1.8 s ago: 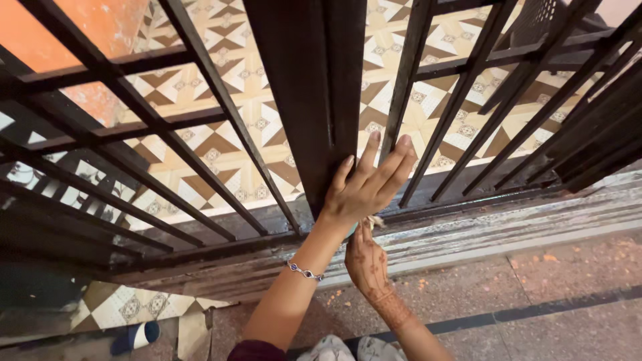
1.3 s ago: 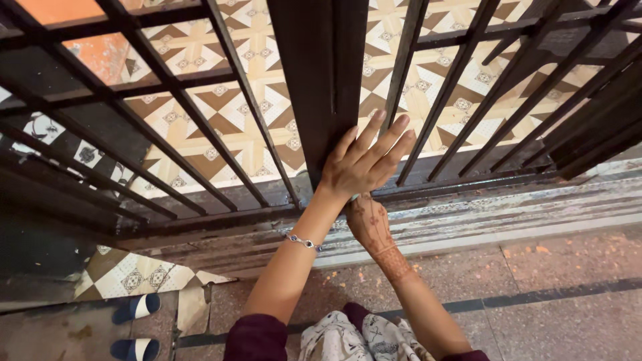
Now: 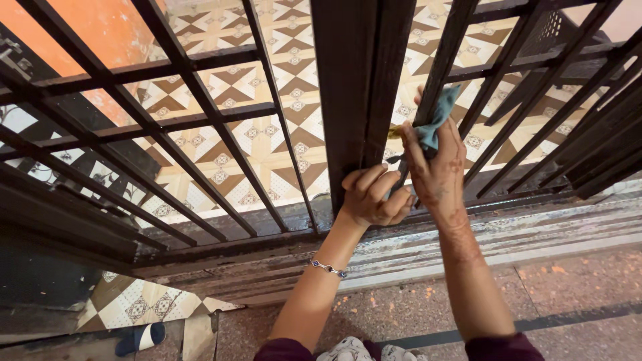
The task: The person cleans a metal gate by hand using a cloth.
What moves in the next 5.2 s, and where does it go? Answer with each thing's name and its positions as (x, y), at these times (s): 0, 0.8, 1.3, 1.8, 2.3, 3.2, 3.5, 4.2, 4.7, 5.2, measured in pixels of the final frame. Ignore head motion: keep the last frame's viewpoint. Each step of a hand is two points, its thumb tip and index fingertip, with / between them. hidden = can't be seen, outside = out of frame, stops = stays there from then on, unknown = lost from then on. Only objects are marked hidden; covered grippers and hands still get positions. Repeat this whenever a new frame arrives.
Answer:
teal and yellow cleaning cloth: (431, 125) (417, 154) (403, 191) (434, 195) (481, 201) (474, 123) (454, 149) (541, 179) (498, 134) (465, 174)
left hand: (412, 195)/(406, 191) (411, 210)/(415, 193) (443, 158)/(416, 142) (456, 196)/(421, 161) (446, 163)/(422, 156) (447, 171)/(420, 158) (445, 167)/(425, 157) (431, 157)/(449, 151) (437, 155)/(435, 149) (456, 161)/(428, 157)
right hand: (404, 125)/(421, 98) (399, 146)/(404, 137) (389, 180)/(402, 174) (395, 190)/(404, 183) (456, 196)/(487, 184) (461, 118)/(462, 122) (443, 150)/(449, 150) (518, 171)/(537, 163) (485, 127)/(485, 136) (456, 174)/(458, 172)

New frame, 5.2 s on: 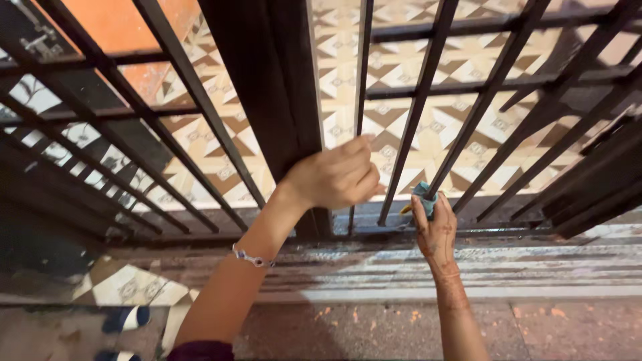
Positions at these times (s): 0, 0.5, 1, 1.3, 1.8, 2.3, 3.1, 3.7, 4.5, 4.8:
teal and yellow cleaning cloth: (424, 199) (572, 164) (503, 146) (505, 148) (510, 120) (497, 140) (449, 211) (538, 135) (508, 162) (491, 180)
left hand: (387, 182)/(363, 175) (378, 177)/(356, 173) (395, 186)/(379, 180) (444, 157)/(444, 139) (437, 156)/(436, 151) (437, 156)/(440, 149) (439, 148)/(431, 135) (443, 146)/(433, 135) stops
right hand: (415, 198)/(419, 197) (530, 165)/(584, 153) (477, 141)/(478, 154) (471, 149)/(530, 129) (496, 109)/(496, 108) (488, 123)/(481, 130) (449, 208)/(445, 203) (539, 129)/(547, 119) (509, 141)/(497, 161) (487, 162)/(479, 178)

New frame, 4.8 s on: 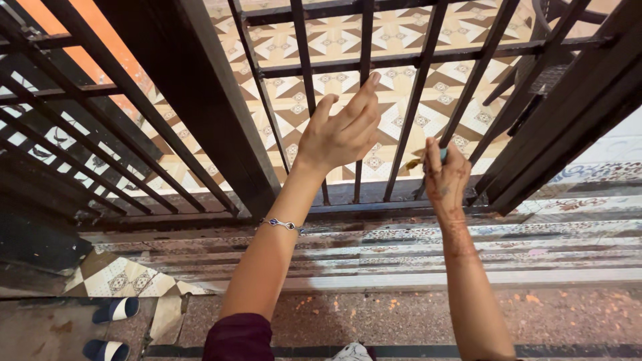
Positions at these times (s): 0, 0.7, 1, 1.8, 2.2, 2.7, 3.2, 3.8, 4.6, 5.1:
teal and yellow cleaning cloth: (436, 156) (467, 188) (521, 93) (507, 104) (458, 174) (471, 147) (442, 192) (588, 95) (552, 89) (514, 134)
left hand: (373, 116)/(365, 107) (371, 118)/(364, 106) (374, 121)/(364, 113) (414, 138)/(443, 118) (410, 130)/(443, 117) (407, 123)/(443, 115) (406, 125)/(442, 112) (403, 122)/(445, 125) (413, 131)/(415, 135) (409, 122)/(407, 128)
right hand: (430, 139)/(427, 156) (460, 171)/(461, 172) (497, 74)/(512, 73) (500, 80)/(514, 78) (452, 158)/(457, 161) (466, 128)/(462, 136) (437, 176)/(444, 180) (571, 97)/(628, 73) (553, 81)/(615, 54) (513, 128)/(557, 108)

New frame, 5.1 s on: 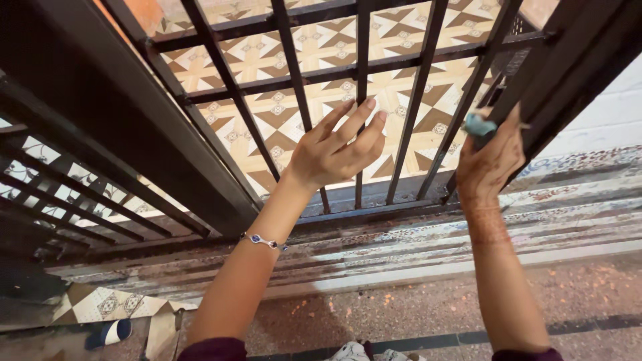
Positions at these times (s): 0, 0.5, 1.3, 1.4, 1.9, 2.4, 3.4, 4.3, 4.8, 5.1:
teal and yellow cleaning cloth: (480, 127) (448, 198) (437, 162) (435, 172) (474, 109) (430, 173) (431, 124) (421, 152) (425, 154) (439, 135)
left hand: (374, 126)/(373, 133) (377, 129)/(374, 134) (386, 130)/(384, 131) (386, 129)/(386, 132) (379, 136)/(382, 135) (373, 125)/(374, 129) (326, 181)/(343, 168) (339, 174)/(356, 163) (385, 139)/(407, 141) (349, 142)/(384, 145)
right hand: (480, 121)/(518, 99) (437, 198)/(466, 178) (426, 151)/(435, 151) (420, 163)/(430, 162) (457, 87)/(446, 89) (408, 166)/(430, 151) (428, 95)/(430, 97) (420, 125)/(431, 129) (408, 144)/(425, 133) (435, 106)/(445, 114)

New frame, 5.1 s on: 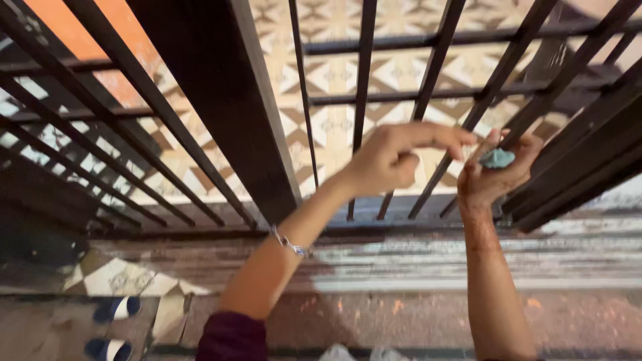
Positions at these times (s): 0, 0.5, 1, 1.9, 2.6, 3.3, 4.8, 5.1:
teal and yellow cleaning cloth: (497, 158) (454, 197) (481, 158) (474, 164) (453, 128) (447, 161) (454, 162) (423, 199)
left hand: (411, 155)/(453, 165) (413, 159)/(450, 160) (420, 160)/(462, 164) (424, 158)/(459, 156) (377, 152)/(422, 129) (377, 155)/(419, 140) (377, 162)/(411, 148) (383, 159)/(413, 146)
right hand: (497, 128)/(506, 138) (440, 179)/(457, 173) (478, 134)/(485, 147) (470, 147)/(489, 142) (465, 96)/(516, 94) (441, 130)/(456, 134) (440, 128)/(446, 142) (417, 170)/(421, 178)

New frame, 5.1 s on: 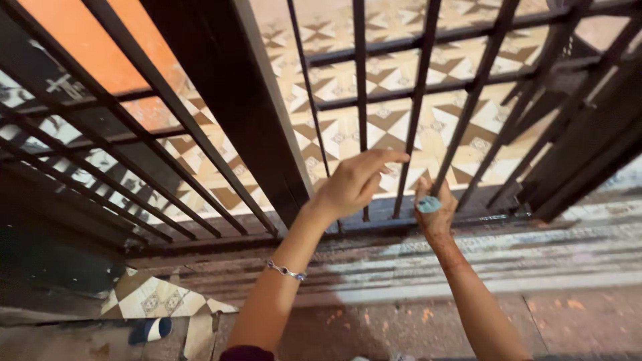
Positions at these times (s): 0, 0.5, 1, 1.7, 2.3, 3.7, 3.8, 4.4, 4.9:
teal and yellow cleaning cloth: (428, 205) (442, 234) (486, 231) (461, 230) (469, 217) (492, 216) (497, 218) (448, 228) (385, 236)
left hand: (380, 168)/(405, 155) (391, 175)/(407, 171) (416, 165)/(415, 158) (408, 156)/(399, 165) (403, 155)/(395, 167) (404, 157)/(398, 165) (405, 158)/(399, 165) (409, 163)/(402, 169) (419, 174)/(410, 178)
right hand: (421, 178)/(425, 184) (431, 241)/(453, 217) (478, 225)/(496, 227) (460, 229)/(467, 223) (468, 230)/(475, 225) (500, 228)/(509, 208) (505, 232)/(516, 213) (452, 230)/(464, 220) (391, 236)/(395, 223)

